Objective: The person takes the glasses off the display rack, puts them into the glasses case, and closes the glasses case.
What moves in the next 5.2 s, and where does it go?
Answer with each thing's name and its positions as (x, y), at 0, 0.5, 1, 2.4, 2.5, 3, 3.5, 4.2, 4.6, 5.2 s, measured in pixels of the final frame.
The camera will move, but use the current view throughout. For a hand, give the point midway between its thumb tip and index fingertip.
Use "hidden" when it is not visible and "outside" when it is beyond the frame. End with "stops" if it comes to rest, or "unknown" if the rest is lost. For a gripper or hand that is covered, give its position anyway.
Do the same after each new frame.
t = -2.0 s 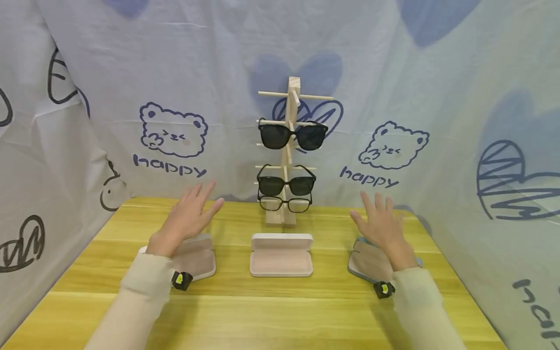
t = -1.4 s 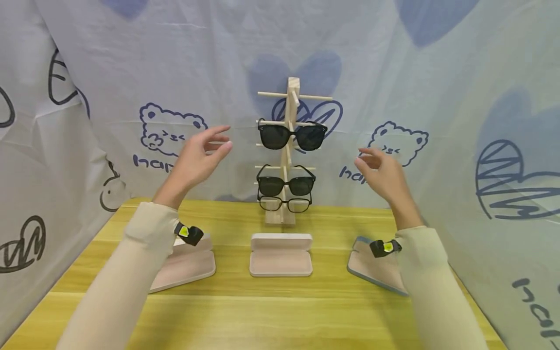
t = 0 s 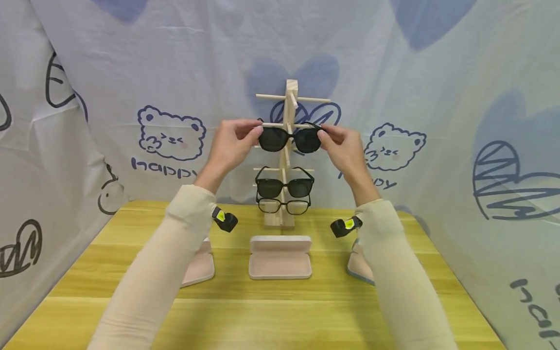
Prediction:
black sunglasses: (290, 137) (287, 137) (284, 147) (283, 209) (282, 214) (282, 232) (282, 240) (280, 250) (282, 254) (280, 257)
left hand: (261, 128) (258, 127) (250, 138) (247, 202) (247, 207) (250, 222) (250, 231) (251, 241) (251, 244) (251, 246)
right hand: (317, 131) (318, 129) (317, 136) (315, 193) (314, 198) (311, 213) (309, 221) (306, 231) (306, 236) (303, 242)

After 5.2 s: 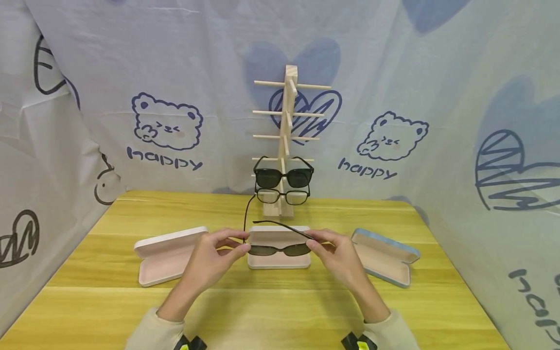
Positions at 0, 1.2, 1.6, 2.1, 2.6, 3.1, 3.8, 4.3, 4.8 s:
black sunglasses: (279, 249) (278, 251) (277, 251) (278, 252) (276, 252) (272, 253) (241, 255) (209, 257) (188, 258)
left hand: (250, 238) (246, 234) (246, 235) (250, 240) (250, 243) (247, 243) (216, 244) (184, 248) (165, 252)
right hand: (303, 234) (300, 240) (299, 240) (299, 239) (297, 239) (294, 238) (268, 243) (239, 242) (219, 241)

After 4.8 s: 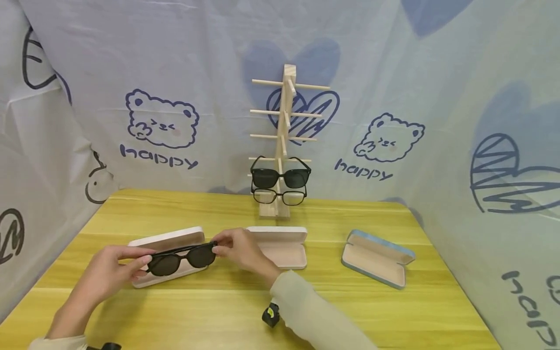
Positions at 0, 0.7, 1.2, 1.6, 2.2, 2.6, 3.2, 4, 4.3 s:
black sunglasses: (182, 259) (173, 260) (172, 260) (172, 261) (172, 261) (172, 261) (173, 266) stops
left hand: (159, 253) (147, 257) (144, 257) (145, 257) (145, 256) (146, 256) (135, 253) (138, 232) (139, 235)
right hand: (215, 242) (203, 243) (202, 243) (201, 244) (202, 244) (205, 245) (209, 242) (203, 227) (202, 227)

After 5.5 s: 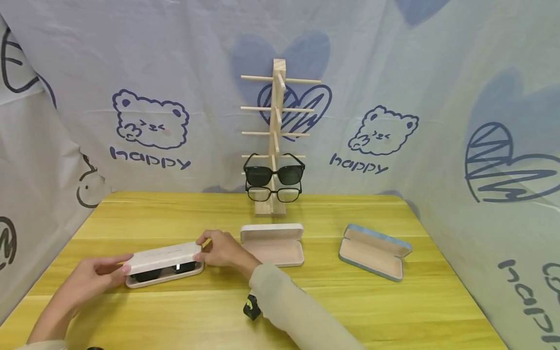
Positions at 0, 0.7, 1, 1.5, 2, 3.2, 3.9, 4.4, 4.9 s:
left hand: (138, 256) (138, 258) (138, 258) (138, 259) (141, 259) (144, 258) (200, 207) (229, 178) (244, 165)
right hand: (198, 248) (198, 253) (199, 253) (198, 254) (196, 252) (200, 249) (238, 207) (288, 173) (302, 162)

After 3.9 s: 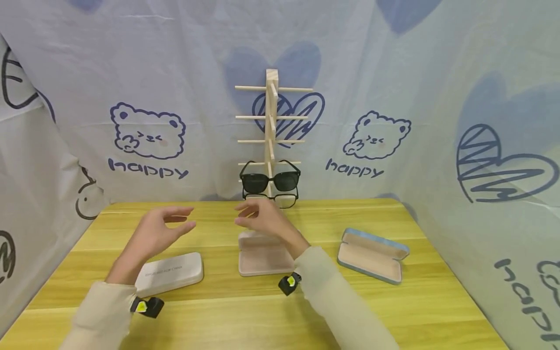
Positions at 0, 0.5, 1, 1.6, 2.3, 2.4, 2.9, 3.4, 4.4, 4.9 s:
black sunglasses: (270, 181) (270, 181) (270, 181) (270, 180) (270, 177) (269, 177) (265, 185) (264, 201) (260, 226) (259, 227)
left hand: (198, 215) (226, 185) (240, 172) (243, 169) (244, 167) (243, 168) (236, 176) (234, 191) (230, 213) (229, 213)
right hand: (236, 213) (283, 179) (297, 168) (294, 169) (293, 167) (294, 166) (291, 172) (287, 187) (285, 208) (283, 212)

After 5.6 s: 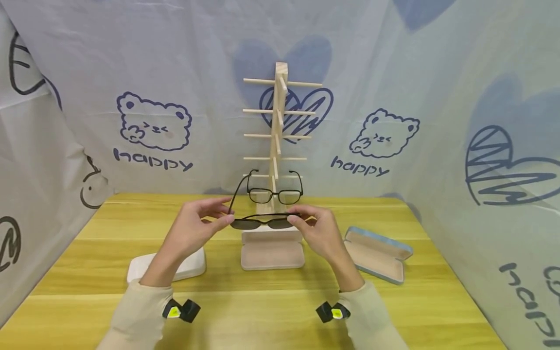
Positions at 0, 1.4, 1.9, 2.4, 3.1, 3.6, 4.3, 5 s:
black sunglasses: (263, 223) (262, 232) (263, 234) (263, 236) (262, 237) (265, 240) (270, 244) (272, 248)
left hand: (234, 207) (234, 219) (238, 223) (238, 227) (239, 227) (242, 230) (246, 231) (247, 237)
right hand: (285, 212) (282, 219) (283, 220) (285, 221) (284, 223) (286, 227) (291, 231) (293, 236)

